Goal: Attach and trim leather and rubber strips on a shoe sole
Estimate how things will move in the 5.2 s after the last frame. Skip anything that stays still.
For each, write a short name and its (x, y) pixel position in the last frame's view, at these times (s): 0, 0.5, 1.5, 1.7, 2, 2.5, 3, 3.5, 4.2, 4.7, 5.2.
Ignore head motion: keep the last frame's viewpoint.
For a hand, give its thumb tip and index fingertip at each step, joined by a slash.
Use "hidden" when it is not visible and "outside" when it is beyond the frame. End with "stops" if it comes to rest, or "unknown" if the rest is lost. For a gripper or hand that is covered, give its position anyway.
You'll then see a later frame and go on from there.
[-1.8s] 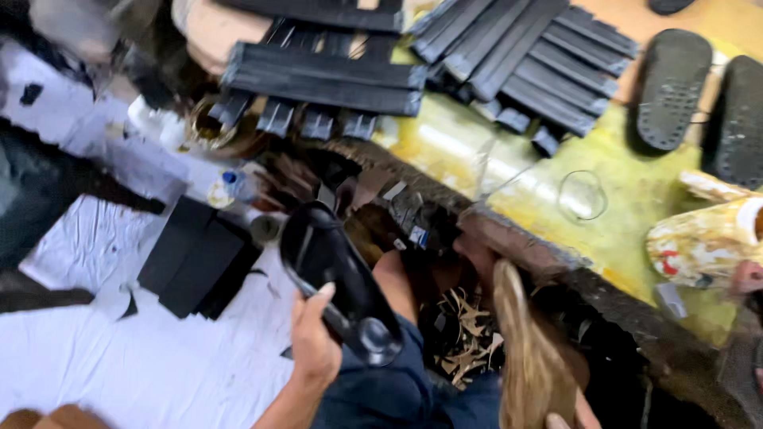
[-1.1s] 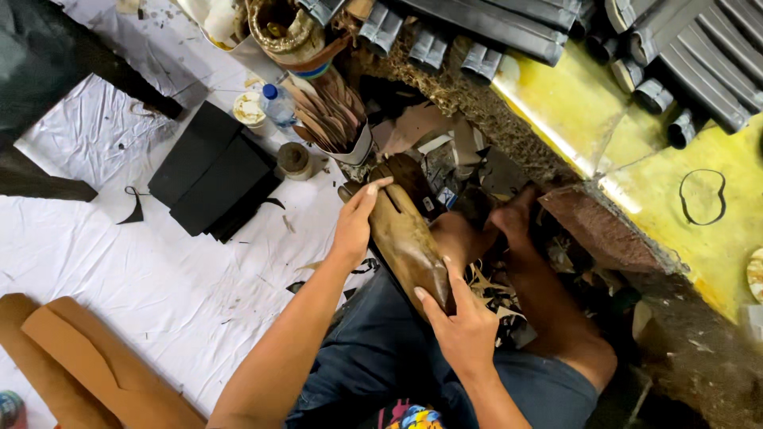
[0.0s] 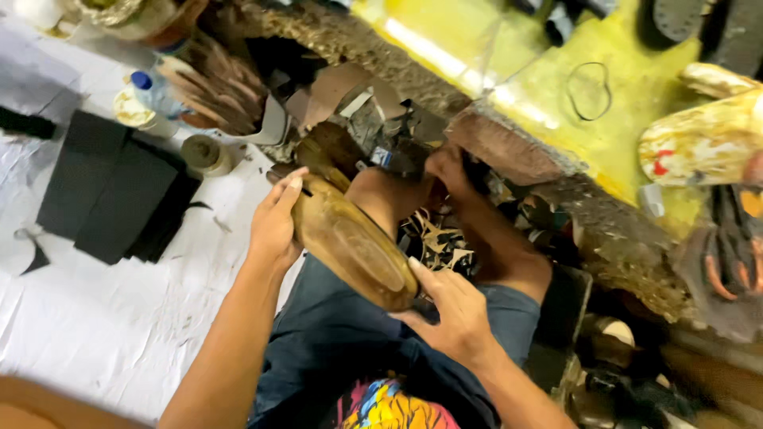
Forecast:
black perforated shoe sole: hidden (398, 328) (424, 295) (418, 286) (430, 233) (423, 249) (483, 307) (419, 256) (350, 202) (326, 223) (305, 243)
wooden shoe last: (352, 242) (403, 288) (427, 259) (422, 253) (429, 205) (421, 218) (485, 280) (337, 265) (349, 271) (344, 252) (340, 276)
black leather strap: outside outside outside outside outside outside outside outside outside outside (346, 30)
thin black rubber band: (589, 91) (589, 91) (431, 217) (445, 227) (407, 240) hidden hidden hidden hidden hidden hidden
left hand: (298, 180)/(306, 170) (343, 262)/(358, 179) (424, 324)/(428, 186) (426, 316)/(433, 213) (421, 262)/(434, 180) (437, 288)/(423, 177) (484, 379)/(517, 233) (307, 184)/(315, 175) (362, 199)/(380, 193) (351, 203)/(363, 191) (335, 234)/(318, 235)
right hand: (393, 308)/(415, 259) (403, 343)/(412, 216) (442, 226)/(435, 230) (465, 230)/(451, 224) (400, 293)/(407, 289) (523, 253)/(479, 231) (504, 278)/(489, 244) (351, 330)/(371, 265) (504, 25)/outside outside outside

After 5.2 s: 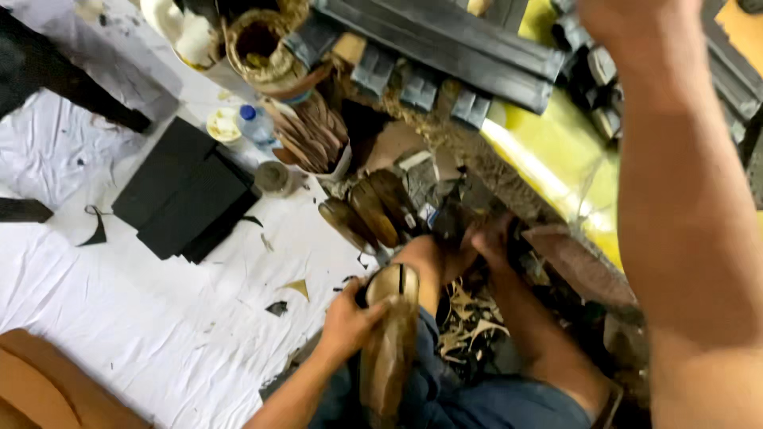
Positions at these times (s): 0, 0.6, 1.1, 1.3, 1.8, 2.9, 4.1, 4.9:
black perforated shoe sole: (362, 298) (417, 282) (425, 311) (427, 306) outside (482, 426) hidden hidden
wooden shoe last: (389, 340) (443, 368) (455, 379) (462, 374) outside outside outside outside
black leather strap: (469, 136) (505, 366) (498, 300) (504, 308) (636, 386) (573, 352) (629, 368) (631, 377)
left hand: (394, 299)/(374, 291) (453, 299)/(438, 261) (453, 333)/(443, 276) (468, 349)/(451, 275) outside outside/(480, 425) (673, 322)/(685, 291) (674, 313)/(687, 286)
right hand: (570, 45)/(577, 14) (503, 347)/(492, 337) (468, 291)/(467, 277) (470, 297)/(469, 288) (586, 363)/(641, 343) (536, 368)/(563, 328) outside outside

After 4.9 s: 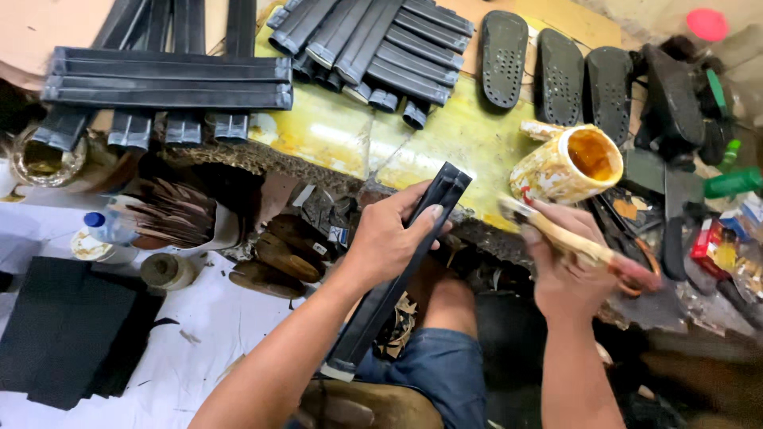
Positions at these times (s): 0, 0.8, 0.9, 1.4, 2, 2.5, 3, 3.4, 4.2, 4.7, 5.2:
black perforated shoe sole: hidden hidden hidden hidden hidden hidden hidden (396, 383) (260, 301) (265, 304) (274, 305)
black leather strap: (396, 272) (397, 223) (407, 210) (377, 175) (357, 175) (385, 215) (477, 269) outside (396, 371) (360, 342) (396, 350)
wooden-handled glue brush: (578, 244) (458, 276) (464, 271) (454, 342) (566, 286) (580, 143) (579, 149) stops
left hand: (440, 209)/(447, 186) (385, 153)/(382, 123) (424, 212)/(419, 205) (397, 242)/(394, 212) (393, 245)/(390, 221) (421, 265)/(418, 245) (419, 352)/(409, 334) (401, 418)/(385, 383) (282, 313)/(274, 298) (295, 311)/(289, 299) (291, 322)/(294, 287)
right hand: (524, 223)/(540, 207) (429, 284)/(455, 246) (431, 272)/(464, 239) (425, 331)/(415, 310) (541, 268)/(541, 250) (609, 156)/(593, 130) (466, 288)/(455, 268) (465, 413)/(458, 407) (374, 352)/(372, 342) (337, 295)/(336, 304) (394, 308)/(390, 295)

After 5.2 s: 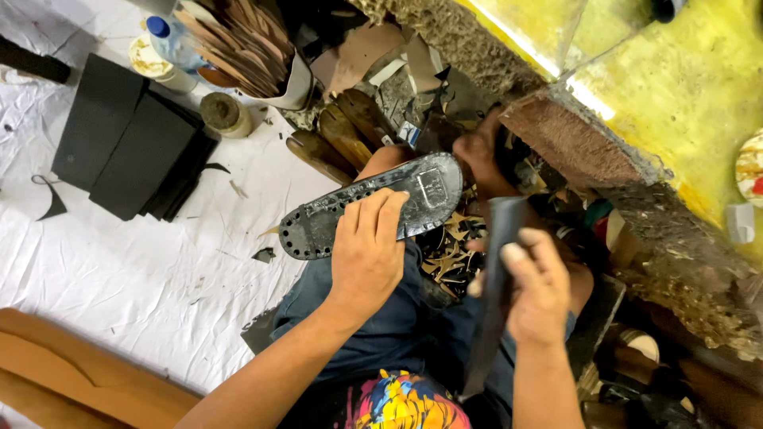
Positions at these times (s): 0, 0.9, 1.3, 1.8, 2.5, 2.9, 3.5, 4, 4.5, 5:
black perforated shoe sole: (372, 206) (371, 203) (360, 197) (351, 184) (384, 192) (395, 175) (347, 222) (358, 210) (352, 208) (345, 234)
wooden shoe last: hidden hidden hidden hidden hidden hidden (382, 258) (395, 244) (395, 227) (395, 266)
black leather strap: (492, 298) (441, 300) (437, 296) (424, 280) (440, 316) (449, 299) (431, 245) (438, 224) (416, 215) (406, 248)
thin black rubber band: hidden hidden hidden hidden hidden hidden (351, 275) (358, 276) (374, 289) hidden
left hand: (385, 230)/(403, 193) (393, 223)/(438, 197) (385, 215)/(428, 194) (370, 206)/(407, 166) (384, 230)/(442, 184) (388, 215)/(441, 174) (397, 210)/(387, 139) (393, 202)/(396, 142) (340, 189)/(370, 173) (405, 170)/(404, 127)
right hand: (507, 253)/(502, 235) (428, 244)/(434, 224) (424, 232)/(426, 217) (407, 189)/(409, 178) (423, 212)/(426, 192) (427, 194)/(431, 177) (424, 243)/(424, 206) (450, 233)/(431, 219) (444, 234)/(433, 218) (435, 265)/(425, 243)

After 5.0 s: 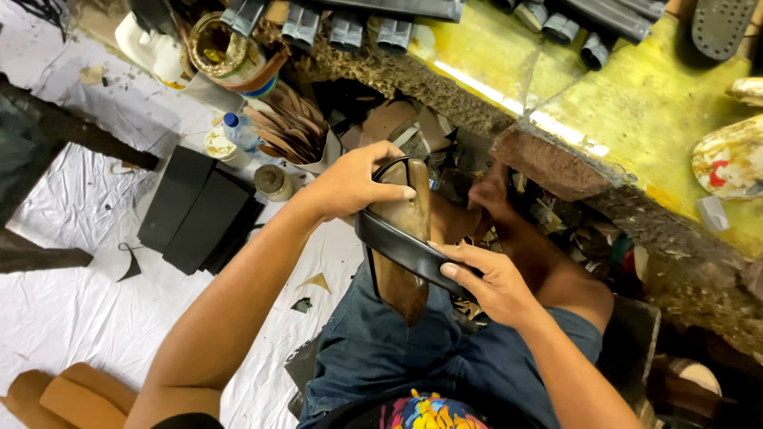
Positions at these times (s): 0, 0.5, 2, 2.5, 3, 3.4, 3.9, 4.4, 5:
black perforated shoe sole: (368, 244) (361, 239) (370, 243) (453, 228) (513, 270) (512, 292) (495, 284) (506, 272) (499, 271)
wooden shoe last: (401, 238) (394, 232) (403, 256) (429, 236) (508, 301) (533, 343) (541, 329) (548, 315) (533, 313)
black leather strap: (417, 254) (405, 264) (397, 264) (427, 258) (517, 303) (513, 311) (524, 316) (543, 297) (535, 294)
orange-handled scissors: outside outside outside outside outside outside outside outside (637, 376)
left hand: (409, 189)/(408, 161) (401, 161)/(431, 167) (425, 201)/(438, 207) (422, 268)/(394, 209) (497, 291)/(473, 257) (514, 345)/(532, 265) (509, 325)/(501, 289) (530, 307)/(512, 282) (517, 303)/(503, 277)
right hand: (442, 265)/(432, 249) (431, 280)/(424, 259) (421, 277)/(421, 246) (442, 258)/(449, 272) (536, 320)/(530, 287) (525, 325)/(519, 304) (539, 335)/(552, 314) outside (606, 383)/(622, 345)

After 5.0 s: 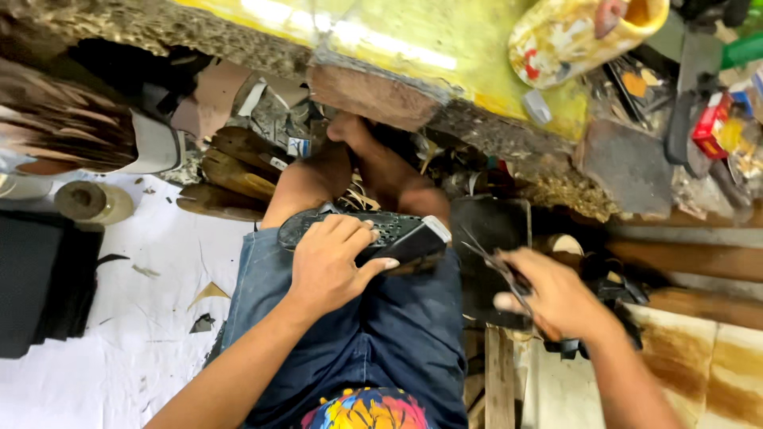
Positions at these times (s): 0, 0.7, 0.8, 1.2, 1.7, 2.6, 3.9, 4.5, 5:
black perforated shoe sole: (367, 232) (364, 231) (362, 232) (367, 232) (372, 239) (364, 244) (369, 260) (363, 266) (362, 273)
black leather strap: (408, 244) (403, 246) (404, 250) (406, 256) (400, 278) (406, 254) (405, 284) (400, 288) (400, 293)
orange-handled scissors: (515, 284) (514, 250) (582, 225) (643, 121) (646, 128) stops
left hand: (393, 260)/(373, 238) (393, 258)/(372, 236) (394, 261)/(369, 243) (397, 269)/(376, 242) (393, 271)/(385, 244) (399, 265)/(384, 249) (329, 235)/(281, 184) (344, 257)/(335, 231) (332, 258)/(331, 241)
right hand: (491, 302)/(499, 258) (488, 264)/(522, 248) (552, 227)/(600, 237) (661, 128)/(671, 132) (441, 285)/(429, 285) (425, 237)/(425, 236) (407, 285)/(415, 236) (400, 282)/(405, 239) (437, 236)/(420, 221)

